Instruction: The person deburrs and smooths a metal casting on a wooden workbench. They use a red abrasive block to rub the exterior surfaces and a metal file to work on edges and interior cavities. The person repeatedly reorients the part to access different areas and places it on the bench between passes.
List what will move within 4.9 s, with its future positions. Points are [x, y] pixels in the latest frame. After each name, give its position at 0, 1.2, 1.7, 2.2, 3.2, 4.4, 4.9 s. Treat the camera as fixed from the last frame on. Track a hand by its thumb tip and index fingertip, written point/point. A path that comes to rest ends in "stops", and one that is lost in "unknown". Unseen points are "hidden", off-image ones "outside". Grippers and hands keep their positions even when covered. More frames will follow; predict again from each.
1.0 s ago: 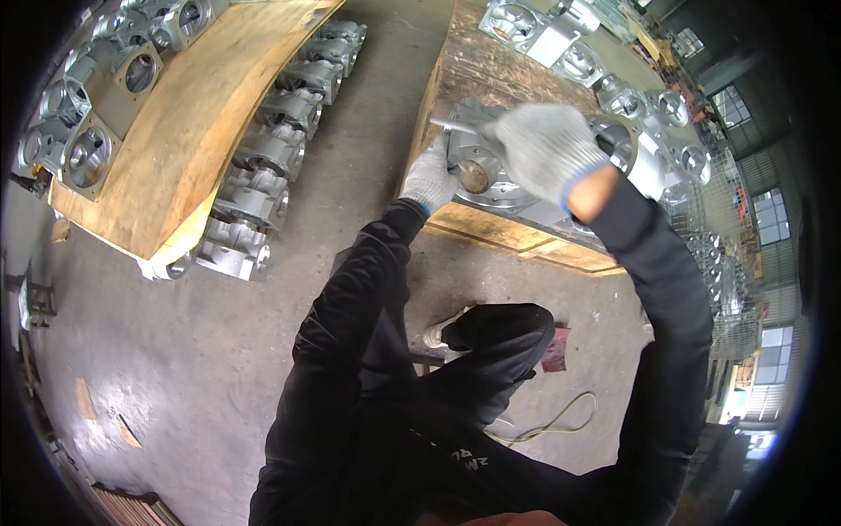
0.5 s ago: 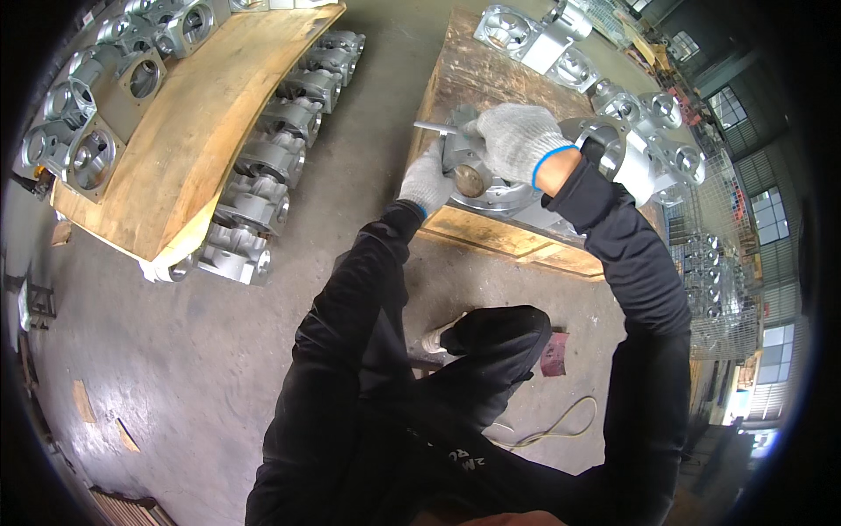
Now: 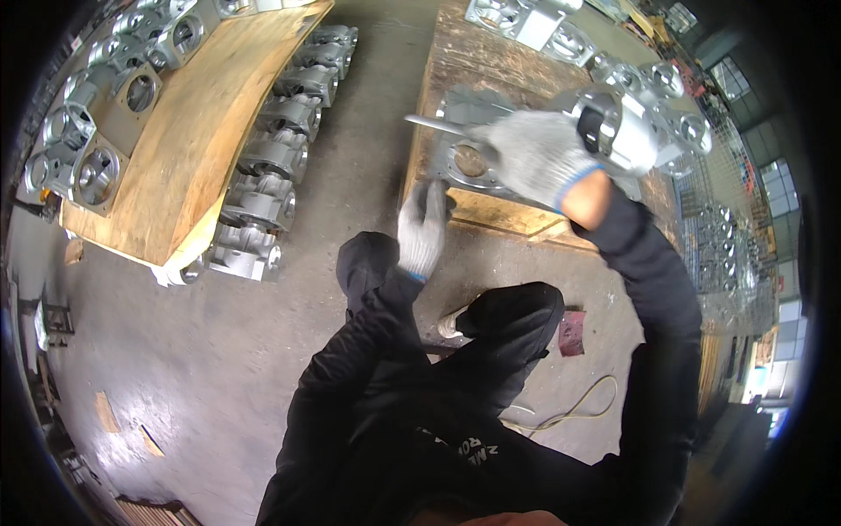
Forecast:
metal file with green and black handle: [452, 128] [462, 233] [492, 219] [498, 216] [499, 193] [507, 197] [499, 203]
left hand: [440, 186]/[448, 187] [455, 174]/[448, 198] [483, 180]/[486, 206] [496, 172]/[497, 197] [480, 166]/[474, 187] [488, 171]/[499, 197] [483, 174]/[487, 200]
right hand: [488, 146]/[480, 138] [479, 248]/[464, 238] [499, 260]/[509, 234] [503, 250]/[507, 232] [527, 216]/[521, 201] [530, 225]/[524, 208] [521, 235]/[517, 208]

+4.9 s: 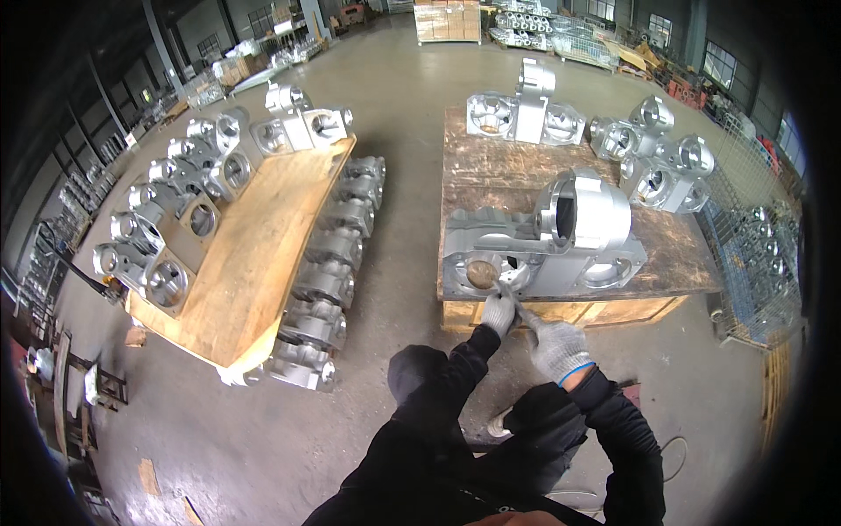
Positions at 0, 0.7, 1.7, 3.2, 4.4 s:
metal file with green and black handle: [516, 305] [501, 352] [479, 284] [477, 280] [661, 280]
large silver metal casting: [555, 259] [572, 263] [540, 222] [540, 215] [531, 216]
left hand: [502, 281]/[512, 304] [602, 191]/[589, 168] [529, 103]/[519, 104] [524, 103]/[516, 105] [544, 105]/[540, 109]
right hand: [533, 331]/[526, 308] [510, 384]/[515, 378] [472, 303]/[458, 314] [468, 305]/[458, 316] [623, 284]/[625, 289]

